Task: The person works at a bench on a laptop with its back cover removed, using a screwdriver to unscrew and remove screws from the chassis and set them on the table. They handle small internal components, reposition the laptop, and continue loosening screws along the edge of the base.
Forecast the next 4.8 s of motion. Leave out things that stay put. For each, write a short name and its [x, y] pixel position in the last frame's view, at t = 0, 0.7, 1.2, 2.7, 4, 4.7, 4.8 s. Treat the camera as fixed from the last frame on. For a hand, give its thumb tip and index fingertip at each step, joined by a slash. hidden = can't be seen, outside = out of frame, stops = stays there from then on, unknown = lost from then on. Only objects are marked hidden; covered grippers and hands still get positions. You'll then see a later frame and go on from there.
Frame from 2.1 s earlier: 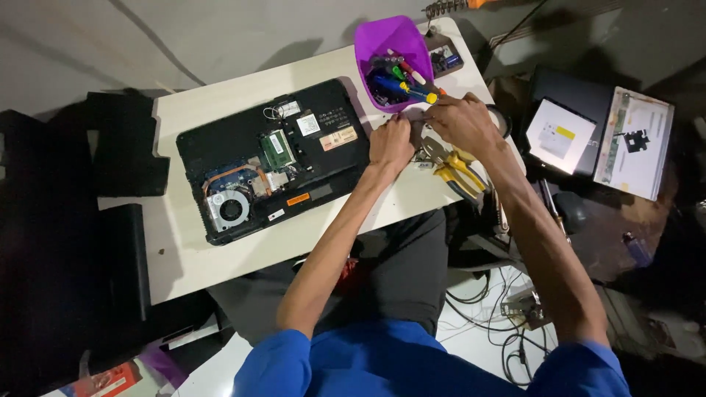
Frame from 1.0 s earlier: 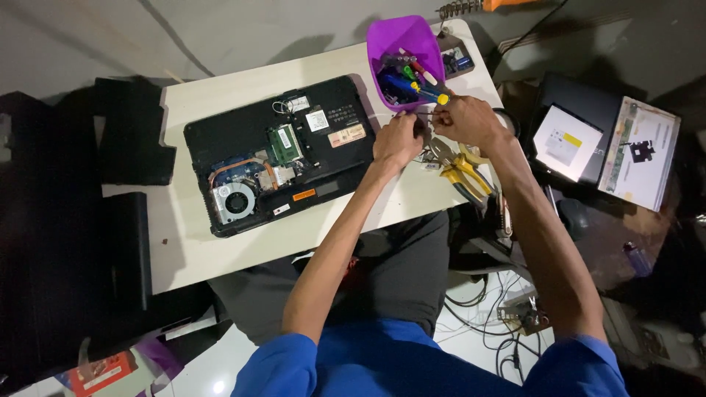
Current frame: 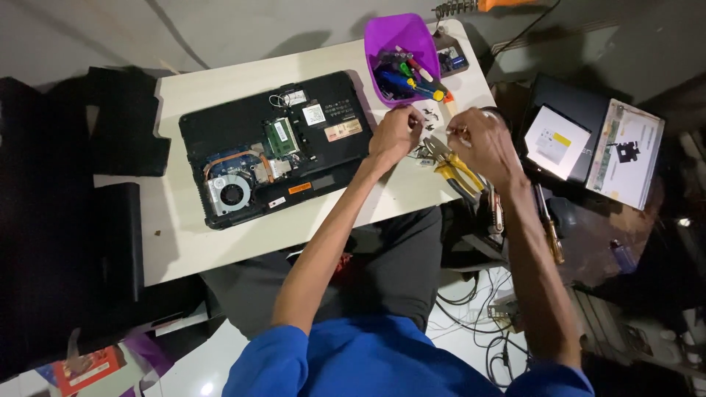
small screwdriver with orange handle: [456, 132] [407, 173] [371, 205] [334, 209] [311, 190] [305, 187] [304, 188]
left hand: [419, 126]/[423, 123] [387, 166]/[389, 168] [354, 194]/[352, 191] [312, 208]/[313, 204] [298, 196]/[299, 191] [301, 203]/[288, 189] [301, 204]/[288, 193]
right hand: [447, 140]/[451, 127] [395, 167]/[396, 164] [362, 190]/[358, 188] [343, 212]/[335, 211] [316, 191]/[317, 187] stops

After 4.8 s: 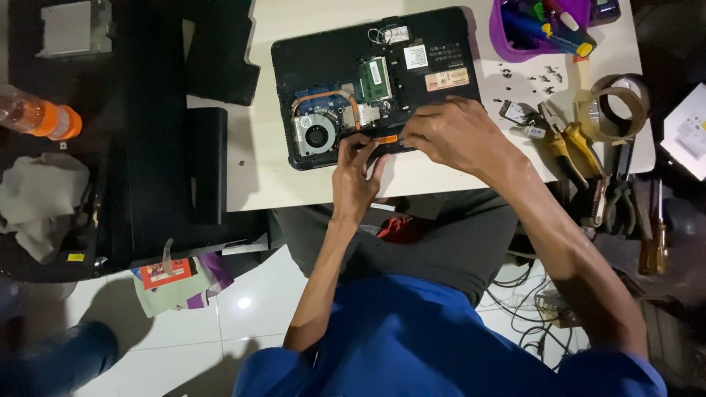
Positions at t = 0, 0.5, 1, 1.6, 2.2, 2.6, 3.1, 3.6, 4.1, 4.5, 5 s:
small screwdriver with orange handle: [402, 139] [395, 137] [377, 125] [378, 120] [380, 115] [381, 115] [381, 112] [381, 113] [379, 114] stops
left hand: [389, 155]/[378, 140] [390, 157]/[380, 143] [386, 151]/[380, 149] [385, 156]/[378, 150] [370, 160]/[384, 153] [375, 161]/[383, 154] stops
right hand: [411, 141]/[412, 141] [405, 144]/[401, 142] [400, 136]/[388, 131] [394, 132]/[386, 133] [396, 131]/[394, 133] [392, 135]/[384, 129] [391, 140]/[392, 129] [386, 131]/[397, 137] [387, 135]/[388, 135] [393, 136]/[391, 130] [385, 139]/[391, 132]

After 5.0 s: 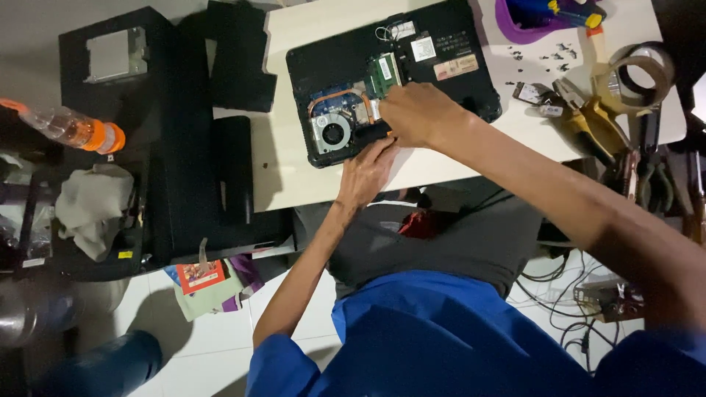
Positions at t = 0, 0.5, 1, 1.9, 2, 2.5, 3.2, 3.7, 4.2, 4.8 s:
black laptop with back cover removed: [390, 81] [390, 81] [393, 77] [403, 73] [410, 70] [415, 62] [418, 55] [413, 57] [404, 56] [413, 58]
small screwdriver with orange handle: [387, 104] [396, 101] [520, 100] [520, 89] [533, 81] [576, 64] [575, 77] [474, 81] [464, 94] [495, 108]
left hand: [393, 151]/[401, 145] [393, 150]/[401, 142] [354, 156]/[341, 136] [361, 145]/[351, 121] [353, 138]/[351, 115] [347, 115]/[341, 89] [343, 102]/[332, 70] [339, 103]/[331, 74] [337, 106]/[330, 77] [340, 110]/[330, 84]
right hand: [399, 131]/[404, 123] [408, 127]/[412, 121] [490, 122]/[521, 91] [485, 101]/[518, 99] [489, 94]/[530, 97] [537, 69]/[559, 56] [539, 69]/[561, 32] [475, 71]/[484, 68] [478, 74]/[490, 70] [492, 89]/[482, 74]

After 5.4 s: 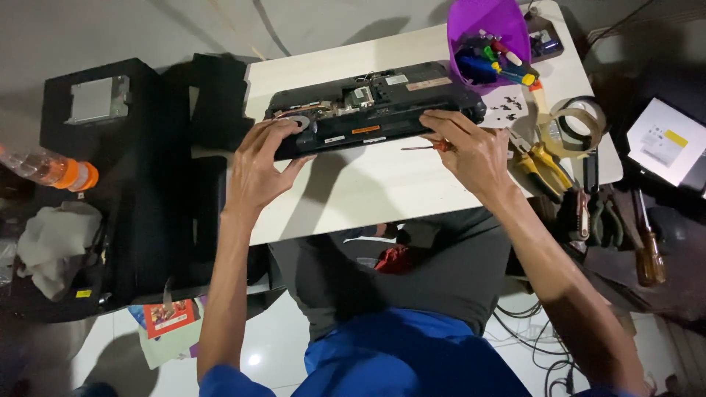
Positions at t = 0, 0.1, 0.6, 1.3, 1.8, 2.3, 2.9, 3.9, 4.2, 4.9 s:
black laptop with back cover removed: [372, 108] [371, 108] [368, 125] [361, 131] stops
small screwdriver with orange handle: [438, 146] [436, 147] [442, 187] [439, 159] [424, 154] [415, 155] [413, 161] [408, 159] [406, 157] [412, 156]
left hand: [308, 152]/[300, 129] [308, 153]/[301, 130] [322, 186]/[319, 174] [315, 192]/[320, 181] [323, 203]/[318, 185] [393, 183]/[398, 170] [408, 173]/[407, 172] [399, 176]/[405, 172] stops
right hand: [437, 136]/[423, 126] [436, 138]/[423, 127] [434, 172]/[425, 165] [449, 162]/[442, 149] [421, 157]/[426, 148] [418, 158]/[424, 148] [417, 164]/[427, 156] [419, 161]/[421, 153] [419, 156]/[412, 149] [418, 168]/[424, 146]

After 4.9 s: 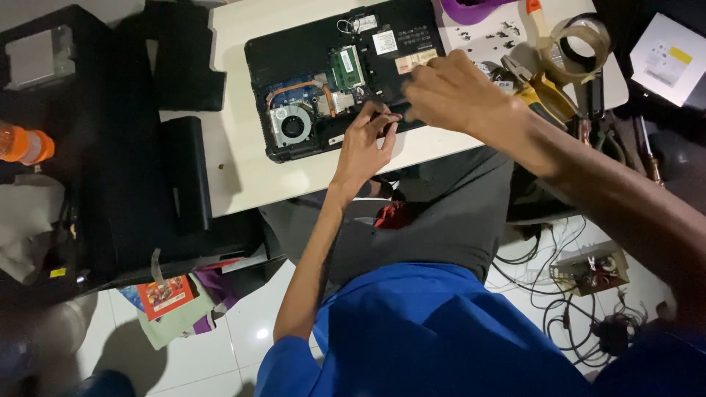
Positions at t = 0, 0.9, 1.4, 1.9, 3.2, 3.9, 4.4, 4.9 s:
black laptop with back cover removed: [347, 77] [347, 77] [347, 77] [347, 77] [347, 77] [352, 66] [355, 57] [357, 33]
small screwdriver with orange handle: [406, 103] [426, 98] [429, 98] [466, 71] [488, 134] [462, 91] [476, 56] outside
left hand: [395, 126]/[398, 123] [397, 128]/[399, 119] [406, 127]/[400, 119] [407, 116]/[411, 109] [405, 136]/[400, 87] [382, 131]/[377, 98] [361, 116]/[348, 84] [281, 82]/[244, 44]
right hand: [413, 115]/[419, 90] [434, 99]/[437, 89] [435, 100]/[437, 90] [472, 74]/[468, 63] [463, 127]/[478, 122] [436, 105]/[462, 90] [449, 73]/[485, 80] [467, 26]/[499, 31]

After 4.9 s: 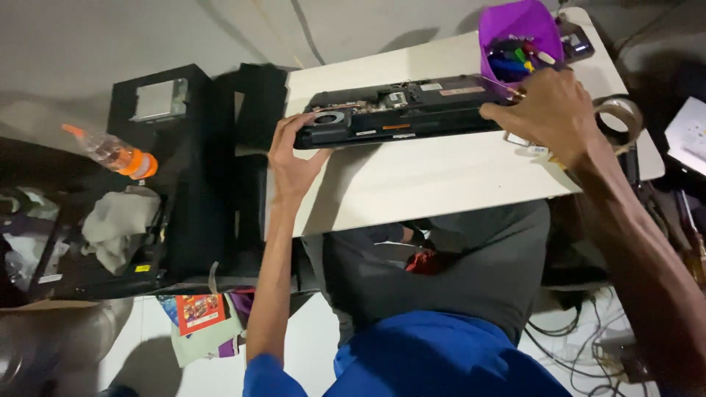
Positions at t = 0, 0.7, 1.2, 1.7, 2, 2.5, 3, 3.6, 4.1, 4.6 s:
black laptop with back cover removed: [399, 110] [397, 107] [393, 106] [389, 109] [393, 108] [399, 115] [402, 139] stops
small screwdriver with orange handle: [514, 93] [533, 102] [488, 120] [451, 130] [445, 134] [474, 152] [478, 208] [461, 221] [455, 231] [449, 237]
left hand: [335, 143]/[313, 115] [337, 132]/[302, 96] [338, 128]/[303, 96] [339, 132]/[304, 98] [340, 132]/[310, 105] [338, 141]/[315, 129] [340, 184]/[332, 177] [342, 198]/[343, 185] [345, 199]/[346, 187] [442, 246]/[449, 234]
right hand: [492, 111]/[520, 116] [510, 96]/[518, 118] [476, 113]/[474, 108] [451, 121]/[463, 124] [448, 119]/[462, 122] [460, 142]/[460, 134] [479, 205]/[460, 205] [465, 225]/[447, 217] [458, 228]/[451, 223] [450, 236]/[448, 239]

